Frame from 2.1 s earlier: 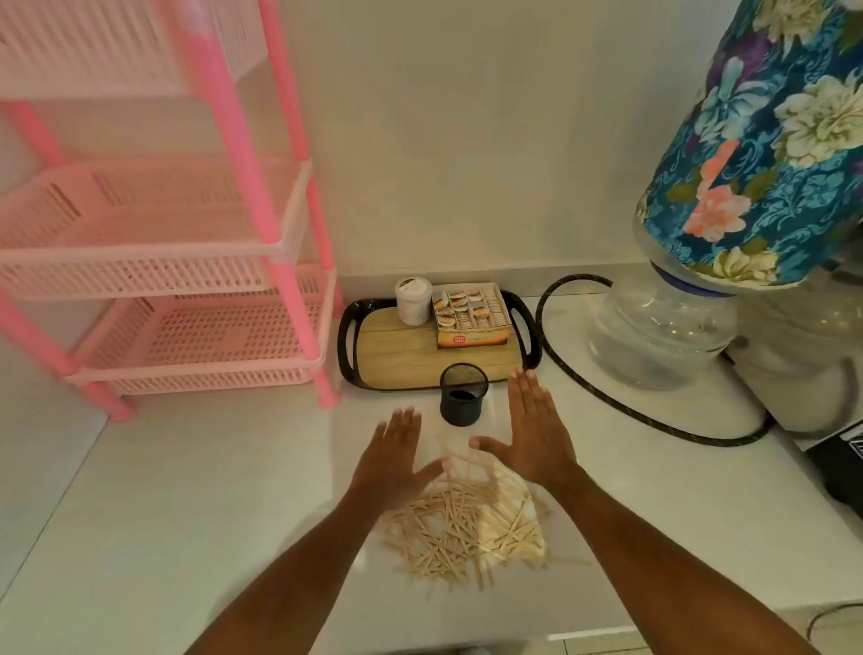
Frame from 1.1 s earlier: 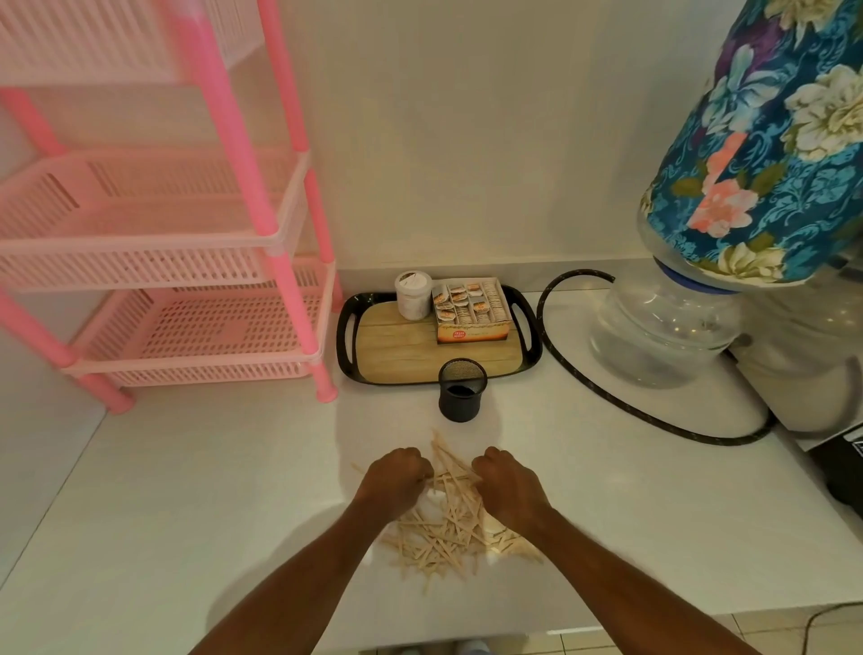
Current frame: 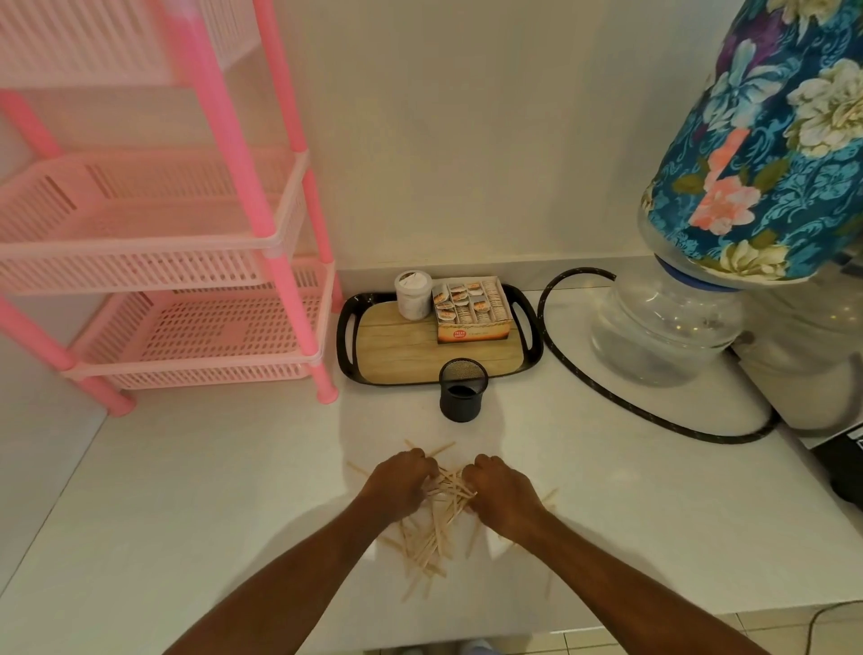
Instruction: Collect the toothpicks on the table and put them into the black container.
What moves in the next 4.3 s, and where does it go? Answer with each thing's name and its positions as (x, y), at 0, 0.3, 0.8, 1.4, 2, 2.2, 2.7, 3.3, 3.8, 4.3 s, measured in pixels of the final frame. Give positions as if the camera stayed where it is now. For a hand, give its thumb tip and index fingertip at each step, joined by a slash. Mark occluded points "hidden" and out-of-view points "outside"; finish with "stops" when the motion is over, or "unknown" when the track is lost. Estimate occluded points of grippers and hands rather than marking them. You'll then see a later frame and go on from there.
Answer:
loose wooden toothpicks: (436, 520) (434, 524) (467, 510) (467, 510) (467, 510) (467, 510) (467, 510) (467, 510) (467, 510) (461, 500)
bunch of wooden toothpicks: (452, 486) (452, 481) (454, 440) (466, 414) (470, 407) (469, 387) (469, 341) (464, 378) stops
left hand: (424, 492)/(434, 471) (414, 478)/(430, 475) (400, 446)/(416, 451) (461, 444)/(466, 433) (469, 416)/(472, 405) (471, 389)/(474, 380) (468, 333)/(469, 327) (458, 372)/(458, 359) (407, 470)/(382, 442) (440, 491)/(401, 462)
right hand: (468, 496)/(469, 476) (482, 484)/(473, 477) (505, 448)/(488, 444) (472, 412)/(465, 404) (466, 402)/(465, 392) (466, 381)/(465, 370) (470, 331)/(469, 319) (471, 366)/(472, 354) (490, 460)/(521, 424) (478, 492)/(535, 460)

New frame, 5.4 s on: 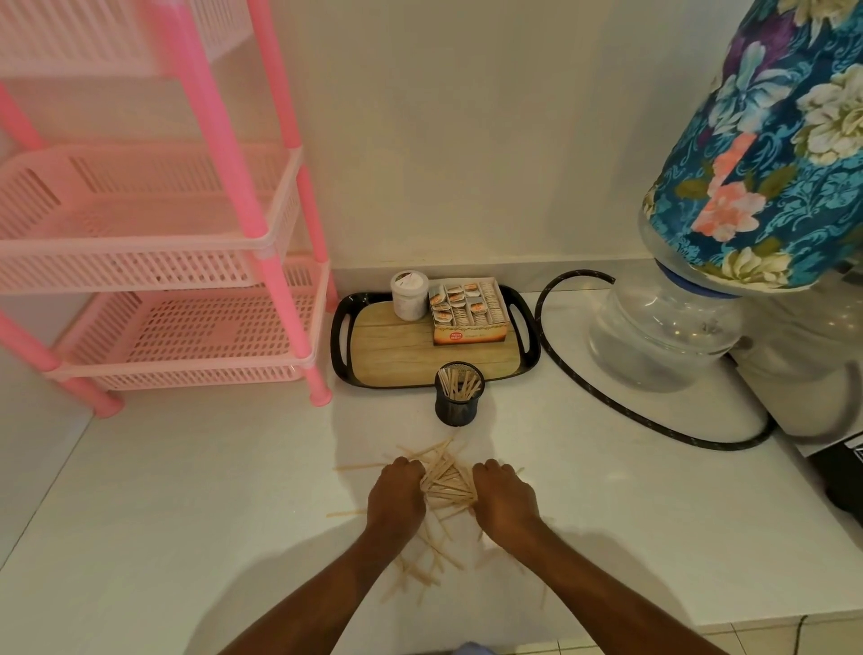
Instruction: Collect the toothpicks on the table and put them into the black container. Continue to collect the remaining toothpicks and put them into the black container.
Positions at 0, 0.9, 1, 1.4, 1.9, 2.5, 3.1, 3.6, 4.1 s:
bunch of wooden toothpicks: (448, 481) (449, 450) (448, 440) (460, 422) (461, 401) (463, 341) (460, 381) (458, 383) hidden
left hand: (415, 483)/(421, 475) (415, 457)/(416, 469) (419, 449)/(412, 461) (452, 437)/(452, 430) (469, 411)/(467, 399) (470, 338)/(466, 319) (443, 382)/(451, 360) (438, 460)/(419, 410) (421, 596)/(426, 466)
right hand: (480, 503)/(479, 480) (507, 463)/(496, 464) (508, 454)/(500, 458) (472, 430)/(468, 423) (461, 406)/(462, 394) (470, 338)/(469, 327) (470, 381)/(470, 361) (478, 443)/(505, 400) (537, 557)/(490, 465)

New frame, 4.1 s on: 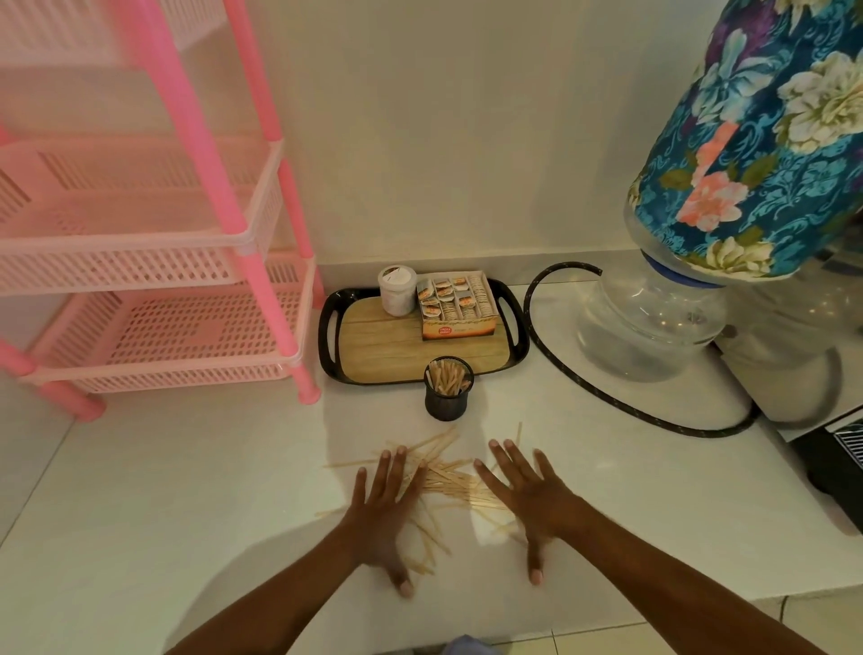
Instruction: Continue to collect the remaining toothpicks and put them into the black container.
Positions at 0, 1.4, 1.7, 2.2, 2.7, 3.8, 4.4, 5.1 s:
loose wooden toothpicks: (449, 486) (433, 480) (440, 480) (437, 481) (438, 483) (451, 489) stops
bunch of wooden toothpicks: hidden hidden hidden (438, 482) (439, 483) (443, 429) (456, 435) (457, 409)
left hand: (414, 591)/(417, 461) (443, 501)/(405, 449) (437, 512)/(405, 450) (413, 494)/(415, 461) (409, 485)/(413, 476) (426, 459)/(432, 464) (453, 447)/(458, 441) (450, 416)/(470, 402)
right hand: (528, 548)/(481, 459) (430, 508)/(460, 448) (443, 514)/(477, 447) (472, 489)/(469, 475) (491, 483)/(477, 478) (474, 464)/(465, 463) (454, 448)/(452, 447) (463, 421)/(457, 435)

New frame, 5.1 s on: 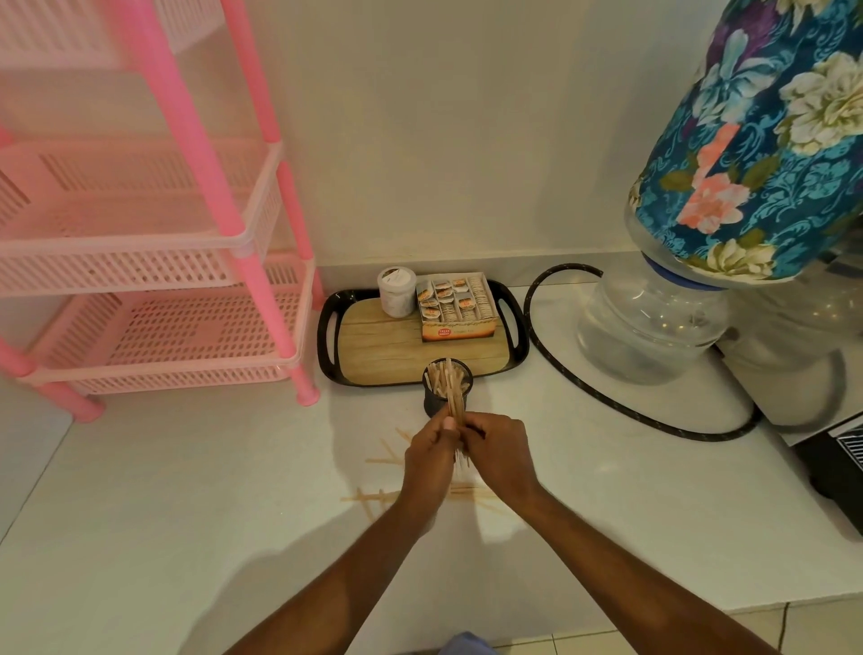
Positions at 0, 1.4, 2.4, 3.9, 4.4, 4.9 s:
loose wooden toothpicks: (453, 494) (453, 494) (434, 488) (435, 492) stops
bunch of wooden toothpicks: (456, 412) (447, 378) hidden hidden hidden hidden
left hand: (448, 419)/(468, 405) (418, 344)/(439, 343) (417, 529)/(401, 463) (404, 501)/(404, 492) (395, 499)/(403, 496) (380, 493)/(394, 497)
right hand: (461, 423)/(455, 438) (482, 373)/(473, 363) (484, 485)/(482, 484) (487, 500)/(476, 490) (520, 541)/(503, 530) (493, 481)/(494, 483)

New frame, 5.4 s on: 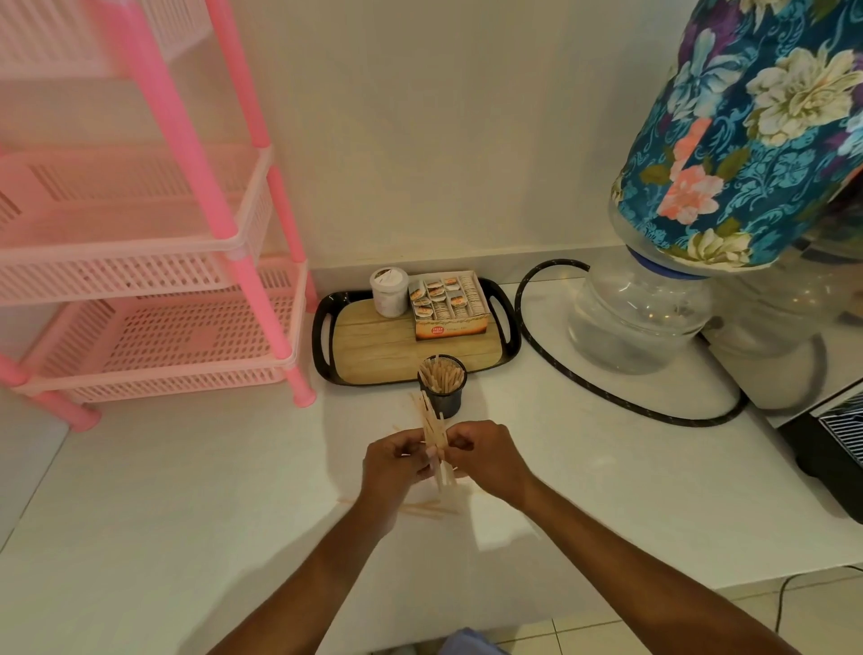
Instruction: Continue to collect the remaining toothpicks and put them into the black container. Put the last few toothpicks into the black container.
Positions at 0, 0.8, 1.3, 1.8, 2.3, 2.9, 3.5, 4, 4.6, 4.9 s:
loose wooden toothpicks: (425, 508) (425, 508) (425, 508) (425, 508) (431, 474) (426, 483) (441, 482) (437, 479) (425, 481) (424, 487)
bunch of wooden toothpicks: (436, 440) (446, 361) (443, 359) (442, 375) hidden hidden hidden hidden hidden hidden
left hand: (435, 450)/(437, 435) (447, 343)/(449, 348) (442, 343)/(441, 340) (422, 457)/(402, 409) (402, 480)/(404, 420) (408, 483)/(418, 460) (418, 480)/(418, 468) (409, 476)/(363, 445) (413, 482)/(409, 445) (416, 496)/(413, 457)
right hand: (430, 448)/(441, 453) (446, 355)/(439, 364) (450, 353)/(441, 355) (478, 439)/(483, 417) (499, 475)/(485, 472) (463, 466)/(431, 434) (484, 474)/(472, 467) (437, 525)/(469, 450) (428, 504)/(434, 470) (462, 489)/(444, 484)

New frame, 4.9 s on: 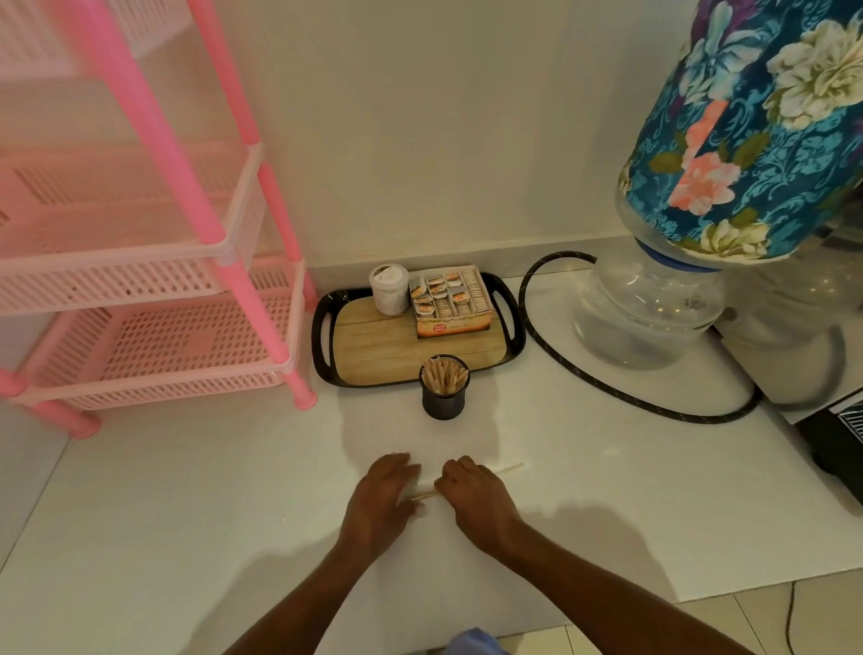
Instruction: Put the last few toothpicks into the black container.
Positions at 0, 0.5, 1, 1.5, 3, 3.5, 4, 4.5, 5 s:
loose wooden toothpicks: (427, 494) (457, 484) (462, 482) (465, 489) (455, 501) (451, 497) (453, 499) (456, 504) (457, 506)
left hand: (420, 500)/(416, 460) (440, 494)/(426, 454) (450, 502)/(446, 460) (442, 499)/(455, 473) (439, 490)/(446, 489) (437, 503)/(443, 487) (441, 496)/(448, 480) (437, 506)/(450, 484) (436, 511)/(448, 491)
right hand: (467, 493)/(449, 488) (465, 522)/(515, 460) (449, 532)/(488, 456) (470, 501)/(470, 443) (488, 508)/(472, 494) (476, 502)/(462, 485) (475, 498)/(464, 488) (466, 503)/(467, 492) (477, 504)/(475, 502)

